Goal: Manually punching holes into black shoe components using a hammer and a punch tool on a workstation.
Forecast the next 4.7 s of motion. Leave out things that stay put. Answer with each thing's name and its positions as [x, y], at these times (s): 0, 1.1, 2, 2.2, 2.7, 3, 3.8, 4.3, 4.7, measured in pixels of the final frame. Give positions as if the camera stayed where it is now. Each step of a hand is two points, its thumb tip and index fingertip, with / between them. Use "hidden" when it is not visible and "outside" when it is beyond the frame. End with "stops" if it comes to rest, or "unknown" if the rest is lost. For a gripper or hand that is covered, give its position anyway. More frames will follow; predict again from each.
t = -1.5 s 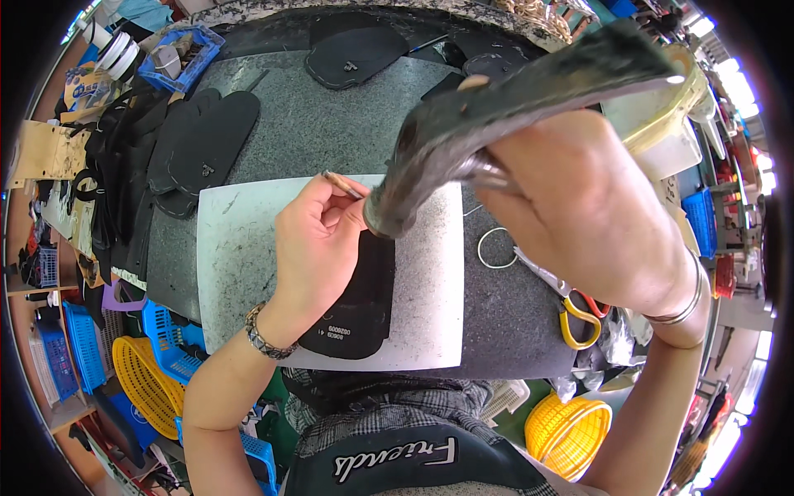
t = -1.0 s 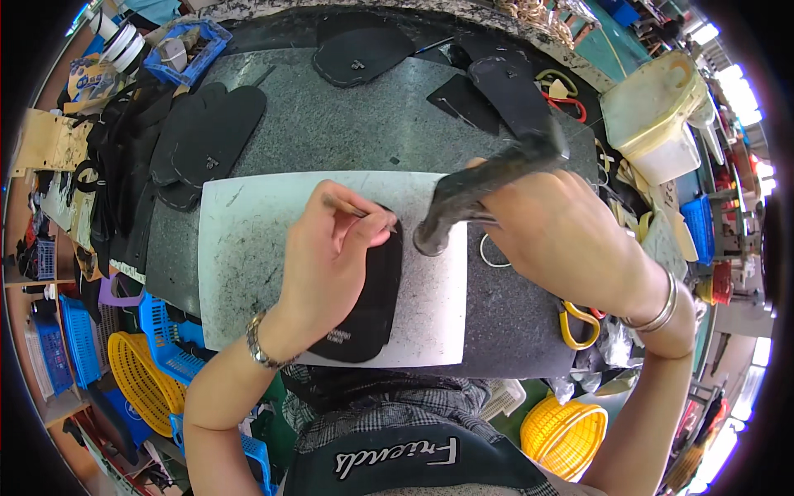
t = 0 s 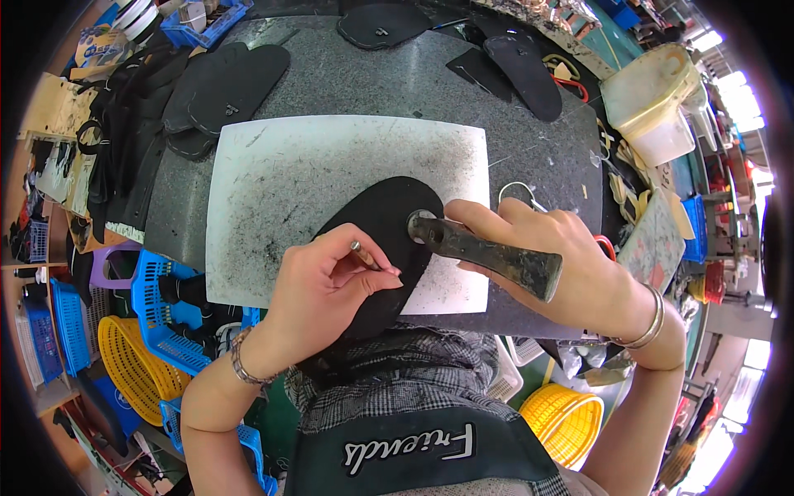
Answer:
metal cobbler's hammer: [478, 250] [615, 192] [536, 245] [580, 194] [562, 218] [543, 210] [590, 139] [538, 161] [557, 106]
slim metal punch tool: [366, 257] [381, 256] hidden hidden [391, 205] [410, 215] hidden hidden hidden
left hand: [381, 271]/[375, 261] [399, 275]/[392, 270] [405, 262]/[408, 257] [401, 255]/[401, 249] [408, 242]/[411, 229] [415, 239]/[417, 229] [424, 225]/[420, 216] [431, 223]/[428, 208] [425, 214]/[419, 206]
right hand: [482, 261]/[476, 222] [567, 253]/[581, 188] [561, 270]/[530, 237] [557, 245]/[542, 197] [562, 265]/[549, 208] [570, 258]/[543, 208] [593, 211]/[577, 171] [562, 216]/[555, 186] [578, 190]/[557, 135]

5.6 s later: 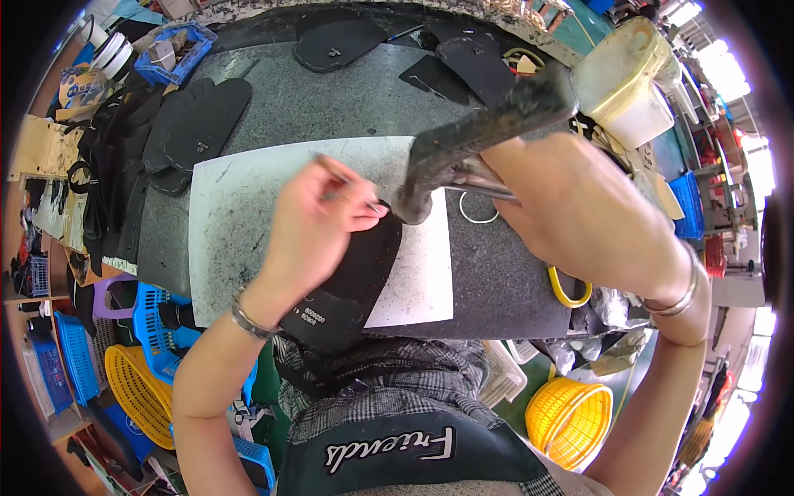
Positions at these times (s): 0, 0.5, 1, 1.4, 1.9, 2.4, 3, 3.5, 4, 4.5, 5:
metal cobbler's hammer: [465, 143] [484, 176] [465, 247] [467, 242] [472, 262] [516, 228] [491, 277] [490, 265] [495, 264] [542, 202] [557, 171]
slim metal punch tool: [347, 188] [332, 300] [338, 272] [331, 268] [358, 279] [376, 292] [368, 267] hidden hidden hidden [398, 268]
black shoe piece with white print: [357, 273] [344, 225] stops
left hand: [362, 191]/[360, 188] [310, 302]/[347, 260] [347, 294]/[350, 282] [348, 289]/[346, 284] [354, 298]/[357, 286] [360, 299]/[363, 291] [371, 291]/[372, 286] [388, 291]/[384, 281] [389, 284]/[380, 277] [400, 285]/[399, 270] [393, 276]/[390, 265]
right hand: [510, 199]/[497, 159] [496, 212]/[496, 194] [476, 267]/[477, 253] [477, 264]/[476, 243] [484, 291]/[476, 256] [488, 269]/[464, 234] [512, 294]/[484, 263] [521, 300]/[500, 260] [518, 291]/[485, 261] [532, 258]/[516, 203] [543, 261]/[525, 215]

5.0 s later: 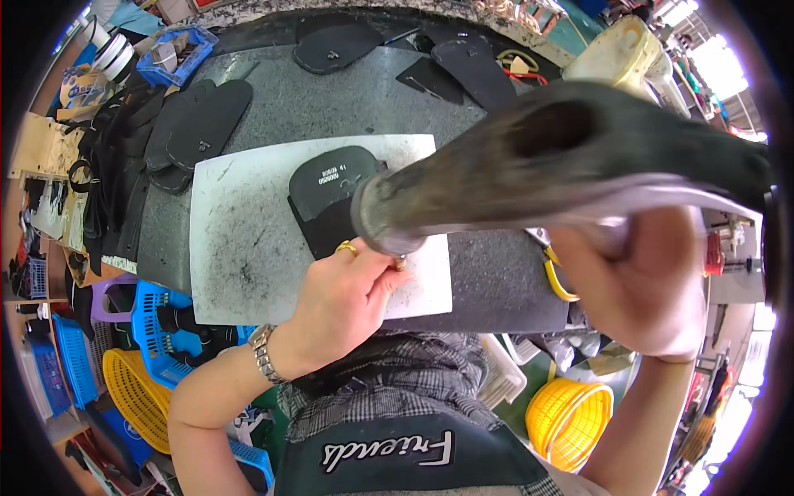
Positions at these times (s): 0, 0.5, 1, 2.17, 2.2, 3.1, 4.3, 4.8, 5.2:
metal cobbler's hammer: [552, 159] [506, 222] [546, 131] [561, 88] [564, 85] [480, 199] [489, 270] [536, 218] [532, 223]
slim metal punch tool: [399, 263] [385, 234] [394, 240] [378, 215] [377, 213] [356, 246] hidden hidden [361, 251]
black shoe piece with white print: [337, 215] [337, 215] [337, 215] [337, 215] [337, 215] [350, 212] [343, 234] stops
left hand: [394, 270]/[392, 259] [399, 258]/[396, 249] [397, 247]/[391, 241] [398, 229]/[388, 227] [397, 228]/[388, 226] [368, 251]/[360, 243] [374, 290]/[377, 284] [383, 292]/[385, 271] [373, 272]/[373, 270]
right hand: [542, 247]/[523, 200] [542, 252]/[515, 214] [533, 208]/[513, 164] [548, 162]/[544, 103] [553, 157]/[553, 99] [508, 235]/[500, 221] [491, 279]/[484, 252] [527, 272]/[512, 210] [522, 273]/[504, 227]

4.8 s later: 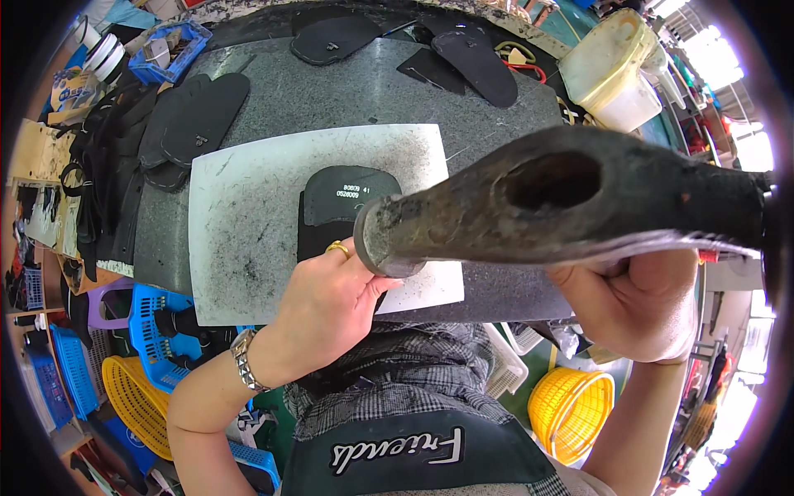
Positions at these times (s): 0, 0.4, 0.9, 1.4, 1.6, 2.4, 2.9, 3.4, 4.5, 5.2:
metal cobbler's hammer: [558, 201] [551, 207] [562, 189] [558, 181] [561, 143] [508, 202] [543, 124] [506, 170] [508, 128] [481, 135]
slim metal punch tool: hidden [369, 242] [367, 245] [346, 222] [391, 253] [368, 217] [399, 231] [388, 208] [365, 171] [367, 172]
left hand: [394, 284]/[395, 262] [382, 264]/[382, 261] [388, 267]/[385, 259] [384, 253]/[383, 238] [393, 263]/[390, 247] [382, 243]/[387, 231] [396, 239]/[395, 230] [395, 227]/[394, 218] [388, 197]/[387, 185] [391, 197]/[386, 192]
right hand: [548, 256]/[538, 192] [541, 258]/[526, 211] [556, 238]/[543, 191] [548, 242]/[527, 200] [548, 230]/[529, 178] [540, 242]/[513, 203] [547, 204]/[518, 164] [543, 224]/[525, 190] [546, 198]/[524, 151] [535, 190]/[504, 151]

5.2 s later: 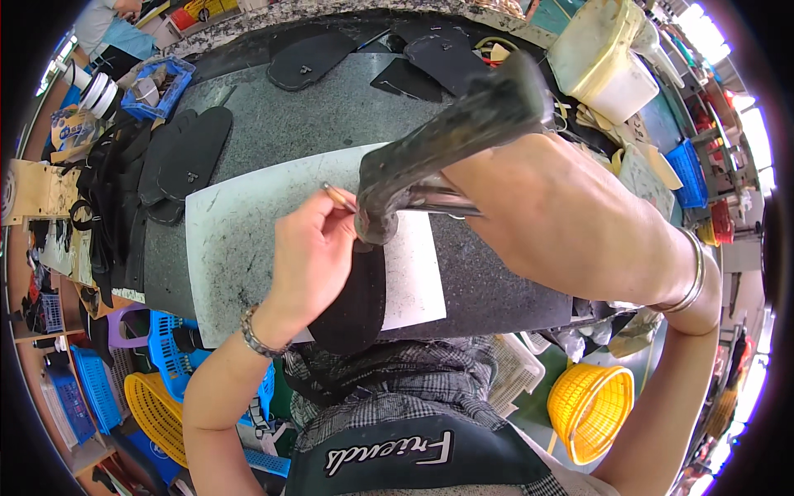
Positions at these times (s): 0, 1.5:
metal cobbler's hammer: [428, 155] [442, 272]
slim metal punch tool: [339, 197] [292, 244]
black shoe piece with white print: [359, 275] [345, 240]
left hand: [365, 219]/[360, 214] [315, 252]/[320, 250]
right hand: [494, 204]/[453, 168] [470, 283]/[446, 254]

